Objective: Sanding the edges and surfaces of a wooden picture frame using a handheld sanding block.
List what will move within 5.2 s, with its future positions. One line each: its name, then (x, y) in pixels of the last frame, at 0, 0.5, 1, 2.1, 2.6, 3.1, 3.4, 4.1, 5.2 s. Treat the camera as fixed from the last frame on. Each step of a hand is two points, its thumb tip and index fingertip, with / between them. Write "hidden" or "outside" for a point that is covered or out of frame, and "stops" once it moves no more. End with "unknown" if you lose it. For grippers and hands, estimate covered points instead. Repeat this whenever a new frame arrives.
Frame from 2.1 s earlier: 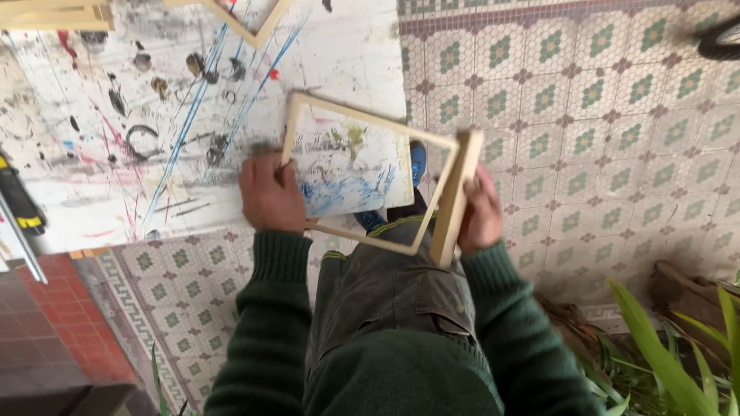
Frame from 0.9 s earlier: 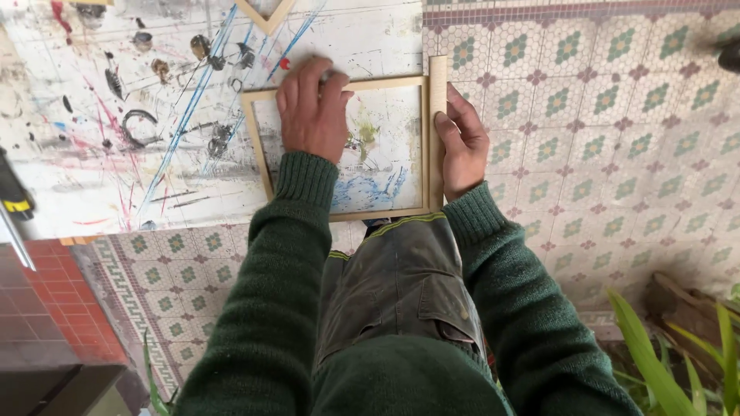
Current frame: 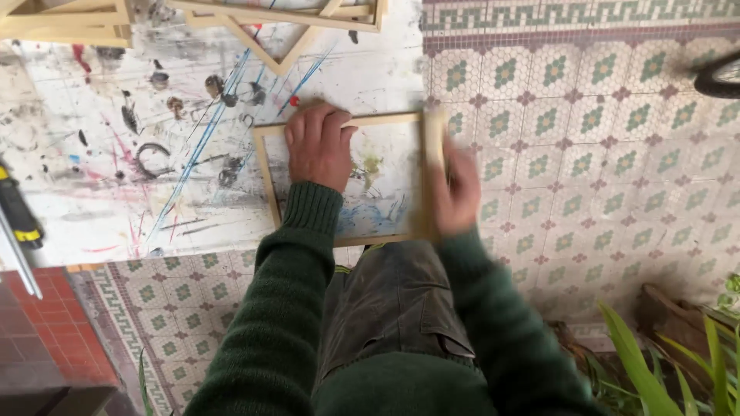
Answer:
wooden sanding block: (431, 171) (405, 141) (429, 118) (431, 153) (408, 100) (389, 144) (403, 99) (432, 108) (448, 276)
right hand: (436, 167)/(440, 140) (394, 155)/(405, 130) (419, 130)/(430, 104) (414, 160)/(429, 138) (405, 122)/(414, 83) (392, 160)/(383, 135) (392, 130)/(405, 99) (420, 126)/(433, 87) (466, 256)/(445, 243)

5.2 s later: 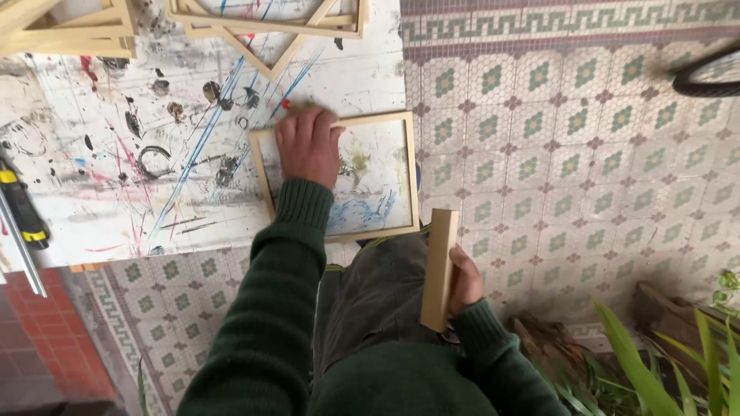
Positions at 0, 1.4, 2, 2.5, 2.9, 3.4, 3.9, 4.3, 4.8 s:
thin wooden picture frame: (338, 177) (356, 151) (353, 147) (352, 144) (352, 153) (350, 150) stops
wooden sanding block: (439, 270) (429, 189) (426, 215) (424, 184) (413, 102) (402, 72) (404, 115) (420, 117) (399, 67)
left hand: (341, 129)/(332, 117) (358, 84)/(351, 76) (354, 87)/(348, 75) (352, 83)/(350, 74) (355, 82)/(347, 76) (353, 88)/(345, 77) (353, 86)/(345, 77) (353, 86)/(345, 77) (351, 92)/(346, 81)
right hand: (455, 250)/(436, 239) (430, 180)/(432, 154) (429, 199)/(435, 171) (419, 188)/(430, 158) (406, 121)/(404, 88) (407, 99)/(409, 63) (393, 133)/(402, 105) (408, 129)/(412, 110) (403, 105)/(409, 64)

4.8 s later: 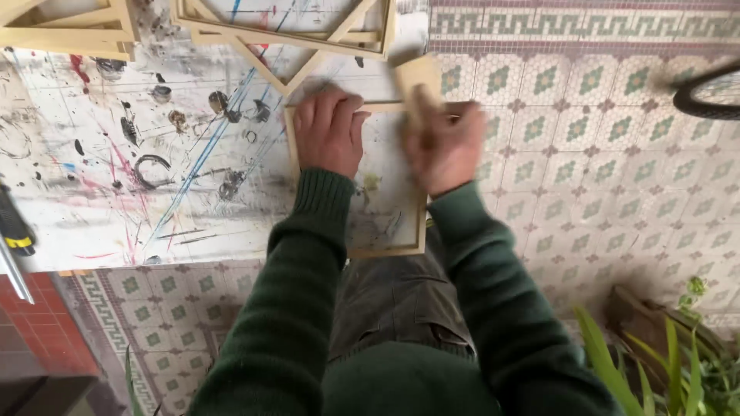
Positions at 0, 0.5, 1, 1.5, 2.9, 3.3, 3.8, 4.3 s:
thin wooden picture frame: (358, 180) (361, 184) (366, 193) (366, 223) (203, 264) (237, 280) (193, 304) (230, 290)
wooden sanding block: (421, 102) (444, 130) (508, 286) (490, 349) (377, 378) (321, 398) (266, 353) (284, 306)
left hand: (367, 121)/(362, 110) (365, 117)/(359, 107) (370, 128)/(365, 117) (365, 159)/(366, 148) (129, 308)/(132, 297) (141, 281)/(146, 272) (101, 311)/(100, 288) (116, 291)/(135, 280)
right hand: (421, 140)/(432, 101) (450, 144)/(453, 124) (508, 267)/(513, 248) (493, 339)/(505, 315) (395, 367)/(380, 353) (331, 407)/(333, 368) (274, 362)/(278, 330) (277, 340)/(287, 306)

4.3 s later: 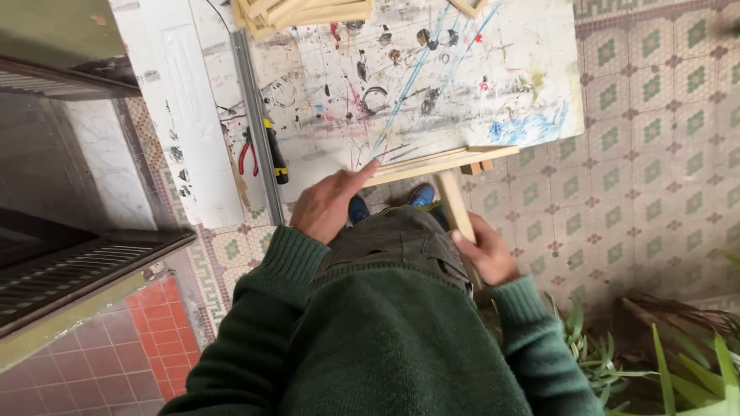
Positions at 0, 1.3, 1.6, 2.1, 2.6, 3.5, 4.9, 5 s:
thin wooden picture frame: (434, 165) (451, 151) (443, 127) (422, 94) (420, 98) (423, 95) (435, 97) (435, 97)
wooden sanding block: (456, 210) (444, 154) (443, 175) (457, 149) (428, 143) (401, 173) (435, 170) (483, 167)
left hand: (343, 184)/(367, 161) (366, 170)/(367, 158) (367, 151)/(365, 143) (362, 123)/(354, 97) (363, 121)/(354, 92) (364, 119)/(354, 92) (374, 118)/(369, 88) (372, 118)/(369, 85)
right hand: (457, 237)/(454, 217) (431, 184)/(448, 157) (437, 205)/(450, 177) (446, 182)/(467, 149) (420, 184)/(437, 150) (391, 206)/(408, 175) (451, 205)/(453, 170) (490, 202)/(493, 169)

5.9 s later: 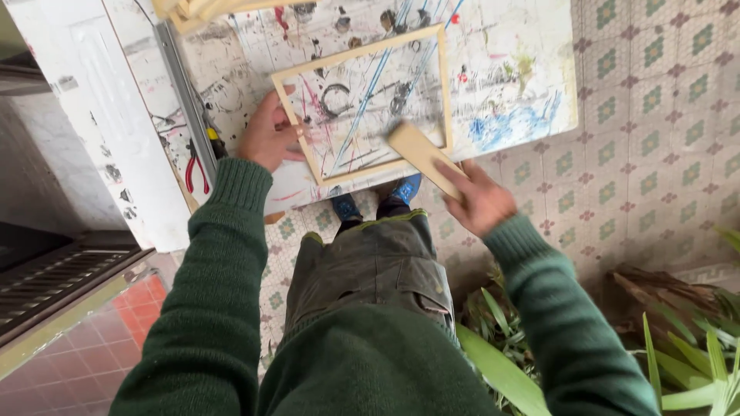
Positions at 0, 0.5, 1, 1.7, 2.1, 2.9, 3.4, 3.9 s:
thin wooden picture frame: (368, 106) (362, 101) (363, 100) (347, 102) (345, 94) (340, 103) (339, 99) (389, 145)
wooden sanding block: (429, 161) (413, 150) (374, 157) (399, 150) (406, 151) (323, 211) (319, 195) (389, 142)
left hand: (301, 128)/(292, 86) (294, 131)/(285, 87) (294, 132)/(283, 87) (282, 134)/(266, 89) (279, 133)/(264, 89) (271, 131)/(256, 87) (271, 130)/(255, 85) (298, 183)/(294, 168)
right hand: (445, 197)/(437, 161) (434, 186)/(423, 150) (401, 194)/(382, 162) (398, 193)/(403, 154) (400, 195)/(409, 163) (318, 251)/(328, 215) (315, 235)/(326, 199) (372, 183)/(391, 152)

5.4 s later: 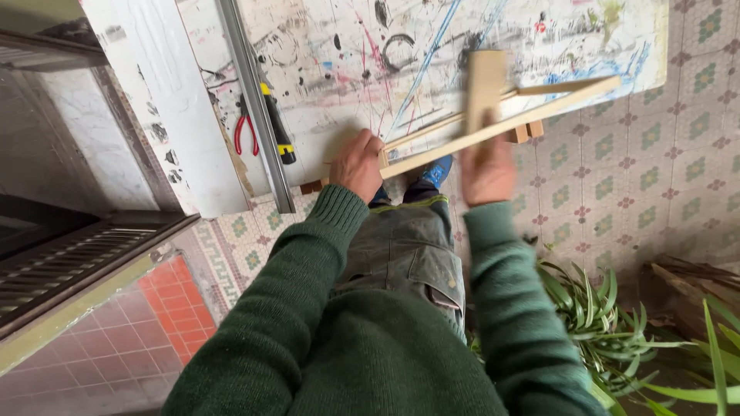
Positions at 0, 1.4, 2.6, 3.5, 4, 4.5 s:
thin wooden picture frame: (486, 125) (474, 133) (502, 118) (500, 115) (503, 115) (507, 113)
wooden sanding block: (483, 104) (494, 127) (474, 127) (473, 108) (451, 99) hidden
left hand: (370, 158)/(376, 152) (344, 150)/(357, 133) (456, 139)/(513, 110) (453, 137)/(515, 107) (460, 129)/(523, 101) (455, 130)/(522, 104)
right hand: (465, 139)/(492, 116) (484, 168)/(506, 134) (463, 167)/(476, 138) (461, 151)/(479, 128) (443, 144)/(455, 131) (399, 194)/(406, 170)

